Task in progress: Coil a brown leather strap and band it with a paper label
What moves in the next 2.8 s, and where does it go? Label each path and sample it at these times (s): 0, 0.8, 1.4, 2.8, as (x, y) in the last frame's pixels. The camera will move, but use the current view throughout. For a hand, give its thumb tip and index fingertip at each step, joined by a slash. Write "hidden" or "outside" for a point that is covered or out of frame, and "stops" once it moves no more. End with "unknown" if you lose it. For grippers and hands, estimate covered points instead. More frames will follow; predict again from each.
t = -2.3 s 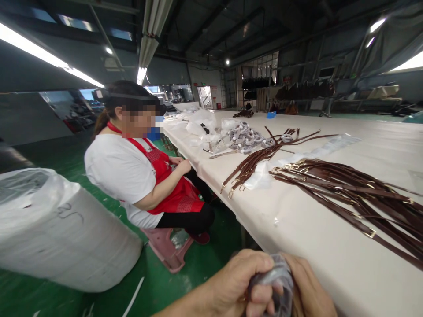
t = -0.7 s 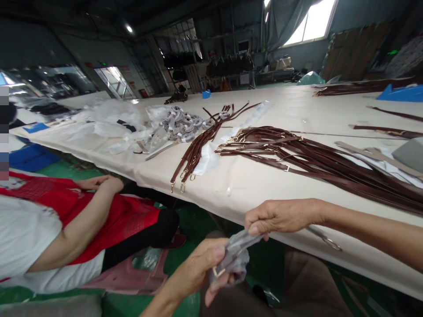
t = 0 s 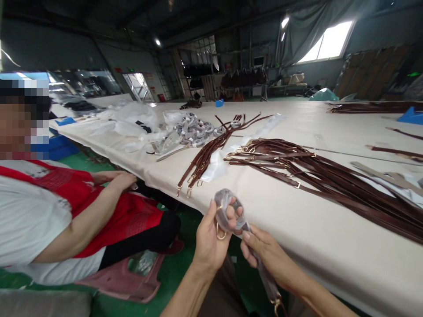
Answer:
brown leather strap in clear plastic sleeve: (229, 212) (252, 202) (256, 202) (255, 204)
left hand: (215, 201)/(233, 201) (254, 219)/(256, 214) (261, 216)/(264, 209) (251, 222)/(258, 212)
right hand: (244, 231)/(242, 245) (263, 216)/(265, 216) (265, 213)/(260, 198) (265, 216)/(260, 208)

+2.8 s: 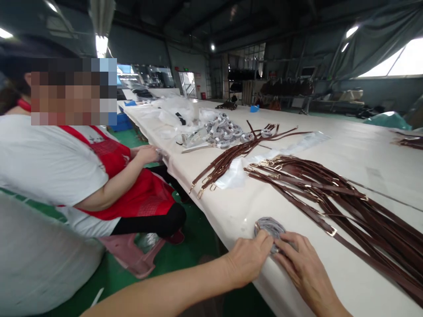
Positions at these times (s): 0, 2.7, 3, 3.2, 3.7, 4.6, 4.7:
brown leather strap in clear plastic sleeve: (269, 233) hidden hidden hidden (255, 204) (225, 210) (229, 211)
white and tan paper label strip: hidden hidden hidden outside outside (238, 228) (239, 228)
right hand: (277, 253)/(273, 240) outside outside outside outside (245, 236)/(251, 256) (242, 230)/(247, 250)

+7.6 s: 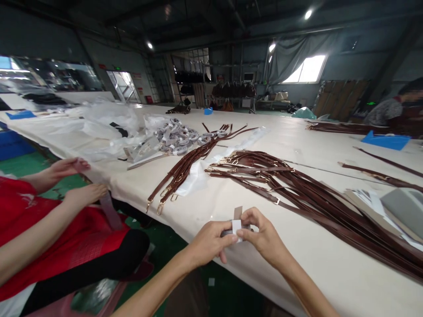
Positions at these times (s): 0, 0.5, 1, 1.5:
brown leather strap in clear plastic sleeve: (236, 232) (236, 236) (229, 247) (230, 253)
white and tan paper label strip: (237, 224) (239, 231) (238, 243) (237, 248)
left hand: (239, 236)/(239, 240) (237, 239)/(234, 243) (236, 242)/(237, 247) (237, 245)/(234, 244)
right hand: (238, 232)/(242, 222) (237, 230)/(240, 234) (247, 243)/(231, 244) (247, 251)/(229, 237)

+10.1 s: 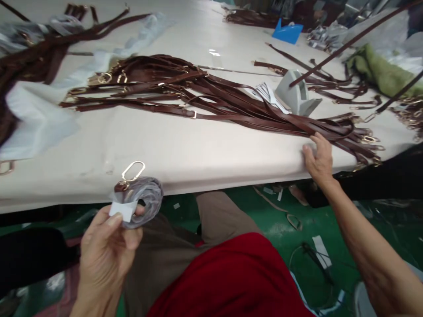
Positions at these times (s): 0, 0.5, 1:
brown leather strap in clear plastic sleeve: (140, 202) (127, 208) (112, 215)
white and tan paper label strip: (124, 210) (108, 217) (89, 225)
right hand: (304, 146)/(307, 137) (299, 149)/(298, 140) (300, 150)/(300, 142)

